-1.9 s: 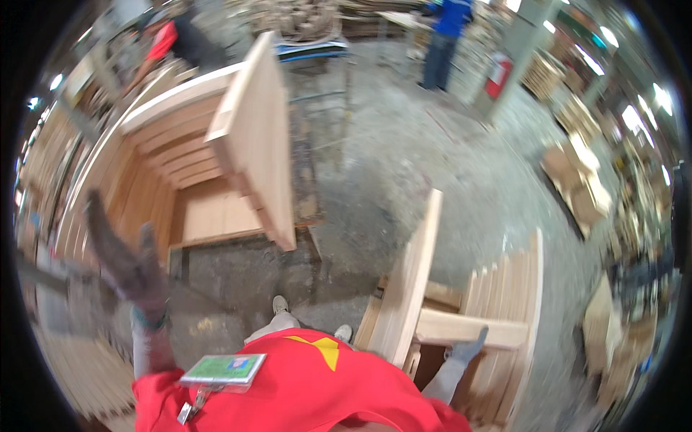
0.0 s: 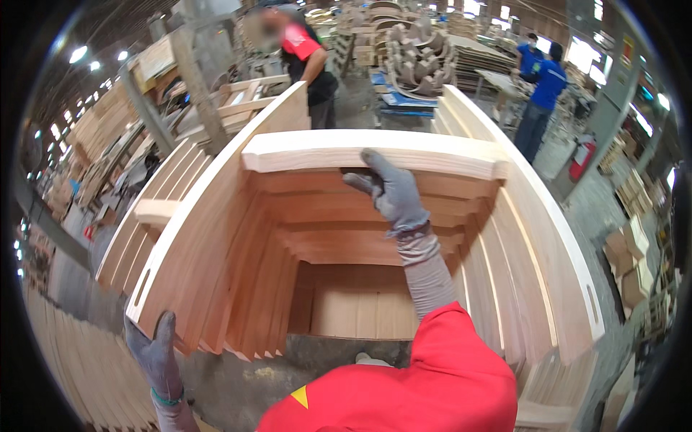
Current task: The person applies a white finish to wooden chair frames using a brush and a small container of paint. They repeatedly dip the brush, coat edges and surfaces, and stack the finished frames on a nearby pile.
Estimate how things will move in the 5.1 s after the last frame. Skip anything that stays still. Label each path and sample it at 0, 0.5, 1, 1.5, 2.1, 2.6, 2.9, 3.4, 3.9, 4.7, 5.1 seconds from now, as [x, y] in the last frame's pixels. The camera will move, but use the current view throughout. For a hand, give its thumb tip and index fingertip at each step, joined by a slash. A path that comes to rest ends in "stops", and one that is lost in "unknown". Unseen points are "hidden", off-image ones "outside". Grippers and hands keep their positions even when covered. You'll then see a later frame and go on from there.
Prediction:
H-shaped wooden chair frame with slots: [158, 212] [158, 212] [158, 212] [158, 212] [171, 205] [198, 174] [208, 171] stops
left hand: [165, 315]/[143, 290] [189, 323]/[155, 297] [125, 401]/[118, 392] [118, 382]/[118, 376] [113, 284]/[110, 280] [119, 250]/[120, 246] [99, 255]/[101, 250] [106, 275]/[105, 269] [118, 278]/[119, 271] [116, 272]/[115, 268] [154, 282]/[159, 280]
right hand: [379, 156]/[364, 152] [365, 181]/[352, 189] [247, 398]/[244, 389] [204, 330]/[225, 309] [210, 349]/[222, 338] [213, 297]/[225, 293] [179, 299]/[186, 287] [201, 272]/[202, 272] [194, 273]/[195, 273] [201, 278]/[202, 279] [208, 266]/[212, 269]

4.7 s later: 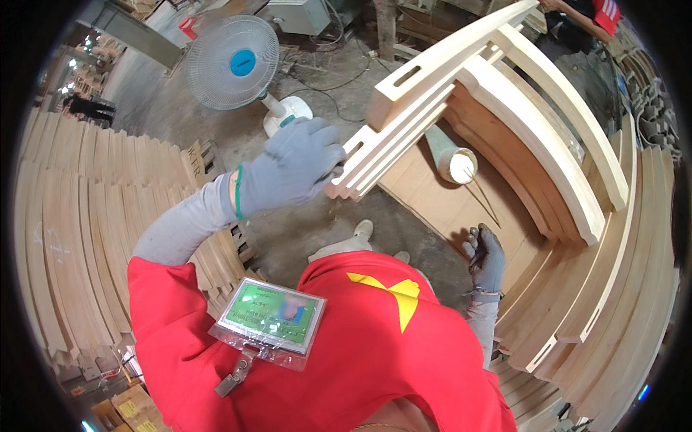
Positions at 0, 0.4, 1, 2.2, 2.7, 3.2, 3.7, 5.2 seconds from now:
small cup of white finish with flat base plate: [458, 165] [458, 165] [456, 173] [257, 217] [256, 202] [272, 193] [214, 226] [208, 234]
thin wooden brush: [483, 199] [481, 192] [544, 244] [311, 307] [331, 261] [323, 265] [375, 119] [357, 114]
left hand: [332, 163]/[332, 153] [412, 203]/[413, 195] [435, 165]/[442, 157] [217, 185]/[261, 160] [217, 190]/[249, 154] [232, 200]/[268, 160] [254, 218]/[209, 203] [247, 223]/[202, 208]
right hand: [489, 231]/[481, 225] [485, 203]/[477, 201] [538, 240]/[533, 235] [371, 292]/[377, 265] [386, 251]/[397, 242] [383, 259]/[392, 246] [386, 109]/[384, 105] [353, 126]/[365, 120]

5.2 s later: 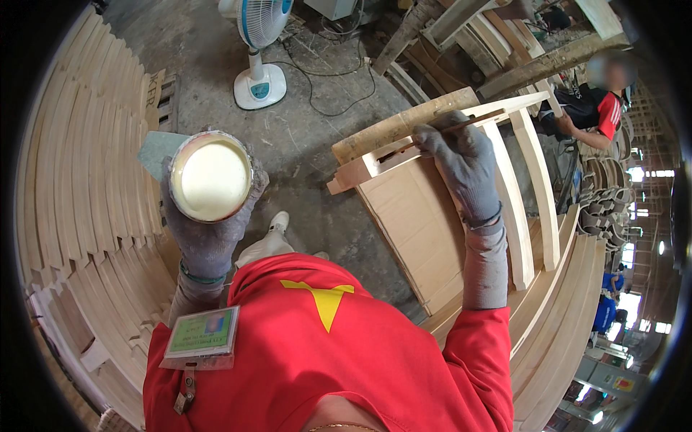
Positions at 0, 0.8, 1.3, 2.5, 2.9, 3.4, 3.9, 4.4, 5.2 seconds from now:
small cup of white finish with flat base plate: [211, 177] [217, 170] [237, 125] [470, 348] [474, 356] [470, 294] [475, 289] [477, 281] [481, 277]
thin wooden brush: [443, 133] [447, 136] [478, 148] [456, 421] outside [487, 407] [490, 402] [499, 394] [495, 390]
left hand: [249, 180]/[206, 141] [255, 177]/[217, 137] [275, 156]/[244, 92] [470, 314]/[496, 316] [485, 331]/[501, 320] [481, 278]/[487, 285] [483, 286]/[487, 281] [488, 271]/[489, 277] [472, 301]/[494, 275]
right hand: [418, 136]/[422, 135] [428, 139]/[428, 137] [470, 147]/[469, 138] [451, 427]/[463, 426] outside [491, 400]/[486, 399] [493, 393]/[489, 393] [501, 386]/[498, 385] [496, 379]/[492, 378]

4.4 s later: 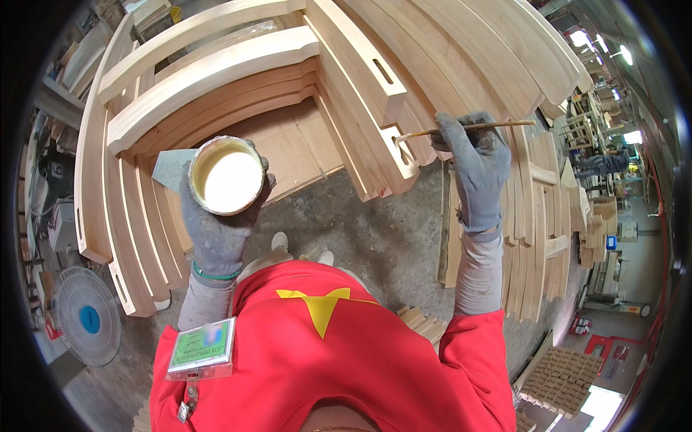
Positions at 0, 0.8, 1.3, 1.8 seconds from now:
small cup of white finish with flat base plate: [226, 176] [221, 170] [210, 171] [219, 173]
thin wooden brush: [465, 129] [458, 128] [444, 124] [438, 114]
left hand: [202, 172]/[232, 146] [258, 178]/[228, 142] [249, 178]/[216, 140] [195, 166]/[223, 139]
right hand: [447, 122]/[447, 125] [433, 124]/[434, 125] [417, 125]/[425, 132] [416, 115]/[426, 128]

